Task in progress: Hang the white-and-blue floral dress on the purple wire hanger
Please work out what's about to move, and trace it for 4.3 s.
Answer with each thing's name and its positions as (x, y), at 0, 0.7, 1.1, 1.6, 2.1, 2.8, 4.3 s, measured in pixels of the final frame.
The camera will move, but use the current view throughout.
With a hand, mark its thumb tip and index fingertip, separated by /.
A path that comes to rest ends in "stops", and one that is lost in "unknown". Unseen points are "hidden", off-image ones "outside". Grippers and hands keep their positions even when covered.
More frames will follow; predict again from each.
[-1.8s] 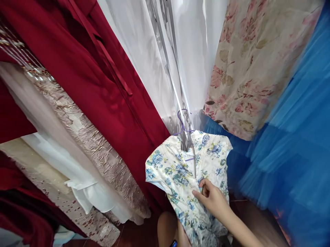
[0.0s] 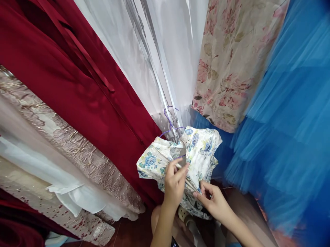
white-and-blue floral dress: (190, 170) (188, 167) (185, 171) (182, 164) (191, 170) (212, 201) (196, 176)
left hand: (186, 171)/(190, 163) (179, 147)/(179, 138) (171, 147)/(176, 141) (149, 136)/(149, 135) (148, 158)/(147, 160) (204, 178)/(205, 171) (179, 167)/(177, 168)
right hand: (195, 192)/(206, 198) (192, 176)/(200, 182) (173, 148)/(177, 157) (181, 160)/(188, 169) (189, 177)/(192, 185) (209, 169)/(207, 174) (187, 134)/(189, 136)

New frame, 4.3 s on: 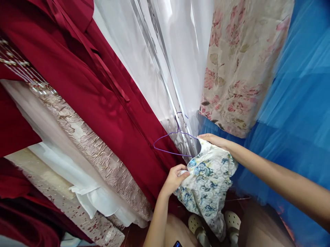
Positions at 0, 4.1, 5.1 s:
white-and-blue floral dress: (207, 182) (199, 184) (203, 178)
left hand: (189, 172)/(187, 173) (179, 196)/(187, 188) (215, 194)/(216, 200)
right hand: (197, 139)/(199, 141) (216, 196)/(213, 192) (214, 200)/(224, 208)

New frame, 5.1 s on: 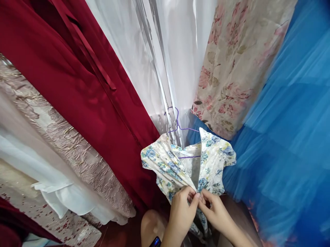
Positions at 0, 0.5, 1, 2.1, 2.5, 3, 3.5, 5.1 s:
white-and-blue floral dress: (188, 177) (198, 174) (195, 170) (189, 170) (193, 173) (194, 170) (189, 167) (213, 214)
left hand: (197, 194)/(198, 199) (185, 162)/(186, 164) (178, 138)/(178, 139) (184, 151)/(185, 154) (189, 150)/(189, 153) (171, 161)/(156, 158) (153, 146)/(155, 146) (190, 209)/(187, 205)
right hand: (197, 199)/(205, 207) (203, 203)/(213, 211) unknown

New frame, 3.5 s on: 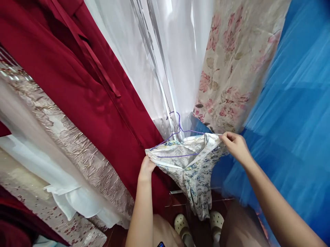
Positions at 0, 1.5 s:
white-and-blue floral dress: (192, 170) (216, 217)
left hand: (156, 150)/(158, 150) (194, 212)/(191, 208)
right hand: (221, 136)/(226, 144) (224, 208)/(215, 206)

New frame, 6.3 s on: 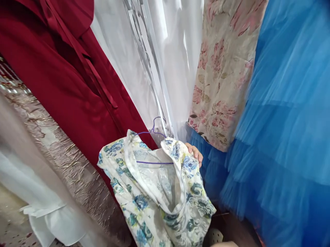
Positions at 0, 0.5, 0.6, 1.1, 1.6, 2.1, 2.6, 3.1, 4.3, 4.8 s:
white-and-blue floral dress: hidden hidden hidden (169, 198) (178, 193) (179, 192) (181, 198) (182, 191) stops

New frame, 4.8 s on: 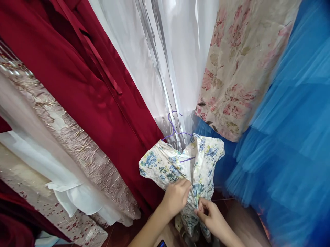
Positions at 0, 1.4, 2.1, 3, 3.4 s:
white-and-blue floral dress: (186, 175) (185, 177) (186, 169) (201, 209) (230, 205)
left hand: (189, 188)/(189, 191) (172, 148)/(173, 146) (140, 152)/(134, 157) (202, 178)/(202, 178) (207, 217)/(206, 207)
right hand: (197, 210)/(201, 213) (176, 145)/(176, 157) (185, 182)/(188, 194) (204, 207)/(201, 205) (218, 172)/(221, 176)

